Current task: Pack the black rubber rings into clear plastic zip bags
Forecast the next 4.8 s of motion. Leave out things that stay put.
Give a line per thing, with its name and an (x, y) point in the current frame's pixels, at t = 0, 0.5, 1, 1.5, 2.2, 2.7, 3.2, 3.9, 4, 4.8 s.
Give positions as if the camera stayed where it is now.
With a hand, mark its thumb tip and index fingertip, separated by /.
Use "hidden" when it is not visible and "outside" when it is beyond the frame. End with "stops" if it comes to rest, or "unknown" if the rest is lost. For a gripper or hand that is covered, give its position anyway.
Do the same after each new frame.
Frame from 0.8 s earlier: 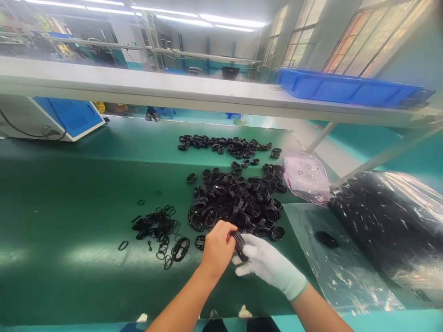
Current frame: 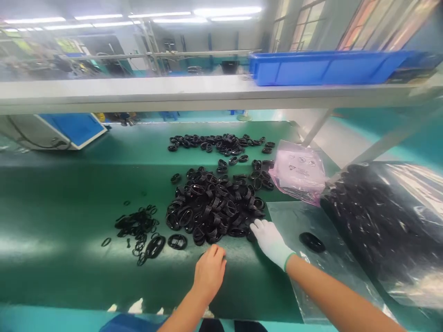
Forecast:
coiled black cable: hidden (231, 227) (253, 249) (243, 263) (233, 261) (221, 258) (207, 260) (213, 262) (215, 260) (218, 269)
coiled black cable: (253, 234) (251, 262) hidden hidden hidden hidden (246, 268) stops
left hand: (220, 261)/(224, 259) (235, 236)/(239, 229) (245, 248)/(248, 245) (230, 250)/(242, 248) (223, 247)/(235, 241) (216, 251)/(226, 244) (211, 267)/(208, 266) (218, 257)/(211, 260) (220, 257)/(213, 259) (214, 260)/(214, 256)
right hand: (264, 234)/(255, 230) (260, 273)/(254, 257) (260, 249)/(247, 238) (242, 272)/(233, 259) (228, 257)/(224, 249) (224, 268)/(223, 240) (196, 281)/(204, 255) (215, 263)/(208, 258) (213, 271)/(209, 258) (217, 276)/(213, 259)

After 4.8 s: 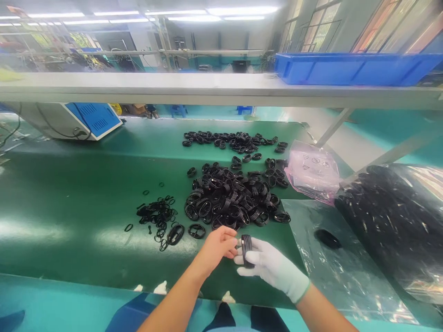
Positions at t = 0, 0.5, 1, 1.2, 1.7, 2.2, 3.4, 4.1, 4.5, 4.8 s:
coiled black cable: (228, 243) (228, 243) (228, 243) (228, 243) (228, 243) (228, 243) (238, 248) (249, 254) stops
coiled black cable: (247, 251) (240, 250) (240, 250) (243, 252) (241, 262) (253, 254) stops
coiled black cable: (272, 253) (272, 253) (272, 253) (272, 253) (265, 249) (262, 253) stops
left hand: (241, 244)/(239, 241) (232, 246)/(241, 236) (230, 243)/(241, 239) (231, 239)/(238, 231) (240, 278)/(246, 246) (248, 269)/(251, 241) (233, 260)/(235, 242) (249, 273)/(248, 243) (248, 273)/(248, 244) (205, 236)/(194, 227)
right hand: (249, 256)/(239, 243) (239, 270)/(234, 248) (238, 265)/(232, 246) (247, 255)/(235, 243) (268, 248)/(264, 239) (262, 252)/(258, 244) (259, 258)/(259, 251) (260, 257)/(257, 249) (255, 257)/(259, 250) (253, 256)/(259, 252)

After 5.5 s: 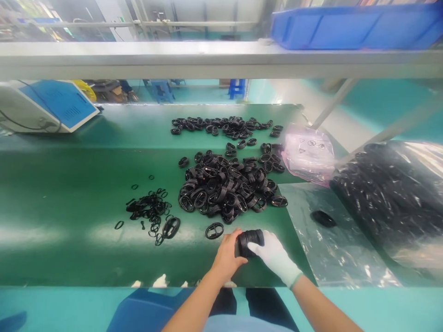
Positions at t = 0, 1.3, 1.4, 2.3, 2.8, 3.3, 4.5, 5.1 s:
coiled black cable: (252, 242) (251, 240) (250, 241) (249, 239) (248, 240) (247, 240) (280, 240) (378, 263)
coiled black cable: (215, 231) (223, 245) (221, 243) (235, 245) (234, 245) (233, 245) hidden hidden
coiled black cable: (323, 219) (323, 219) (323, 219) (323, 219) (323, 219) (323, 219) (323, 219) (322, 206)
left hand: (245, 262)/(242, 231) (216, 248)/(226, 241) (218, 255)/(225, 228) (235, 261)/(236, 231) (237, 264)/(235, 231) (238, 262)/(235, 232) (252, 237)/(251, 224) (316, 209)/(318, 198)
right hand: (253, 244)/(257, 237) (247, 246)/(257, 237) (246, 246)/(257, 237) (246, 245)/(259, 233) (243, 246)/(263, 228) (240, 250)/(262, 230) (274, 250)/(288, 238) (381, 260)/(367, 247)

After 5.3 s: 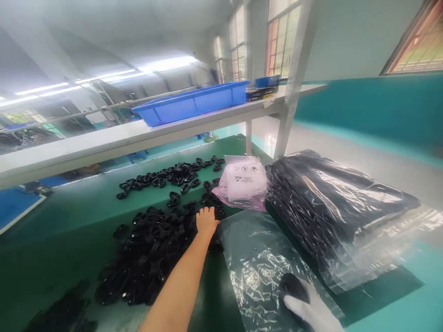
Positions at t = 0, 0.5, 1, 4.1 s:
coiled black cable: (321, 319) (350, 323) outside (256, 259)
clear plastic zip bag: (267, 272) (268, 278) (264, 271) (284, 294)
left hand: (221, 221)/(217, 210) outside/(290, 323) (296, 331)/(296, 323) (243, 292)/(242, 266)

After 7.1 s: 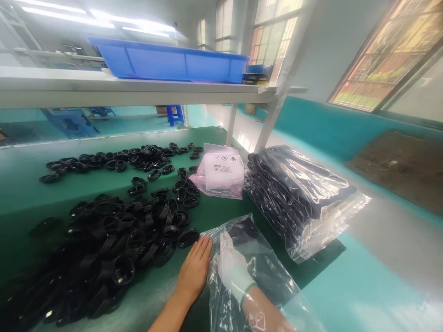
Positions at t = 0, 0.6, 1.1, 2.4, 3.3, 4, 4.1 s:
coiled black cable: (236, 235) (234, 232) (240, 223) (242, 222) (242, 217) stops
clear plastic zip bag: (253, 279) (252, 272) (252, 265) (252, 262) (248, 259) stops
left hand: (207, 255)/(213, 240) (208, 253)/(214, 238) (240, 223)/(237, 214) (235, 218)/(232, 216) stops

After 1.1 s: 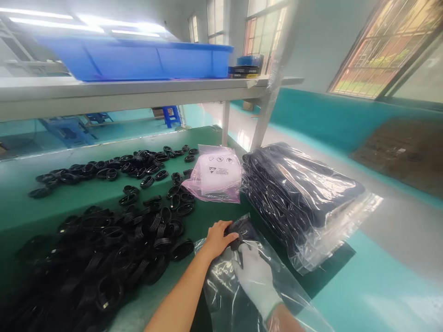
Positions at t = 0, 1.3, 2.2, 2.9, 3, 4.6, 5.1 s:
coiled black cable: (237, 235) (239, 233) (239, 227) (241, 227) (241, 227) (241, 228) (246, 231)
clear plastic zip bag: (253, 281) (253, 277) (247, 274) (249, 273) (250, 274) (250, 273) (257, 274)
left hand: (237, 234)/(235, 223) (232, 228)/(230, 225) (231, 232)/(231, 224) (231, 228)/(230, 225) (231, 228)/(230, 224) (225, 225)/(226, 218) (222, 248)/(218, 229)
right hand: (242, 274)/(245, 258) (243, 270)/(238, 250) (239, 263)/(235, 239) (237, 261)/(235, 239) (237, 261)/(235, 238) (233, 262)/(234, 241) (237, 264)/(237, 244)

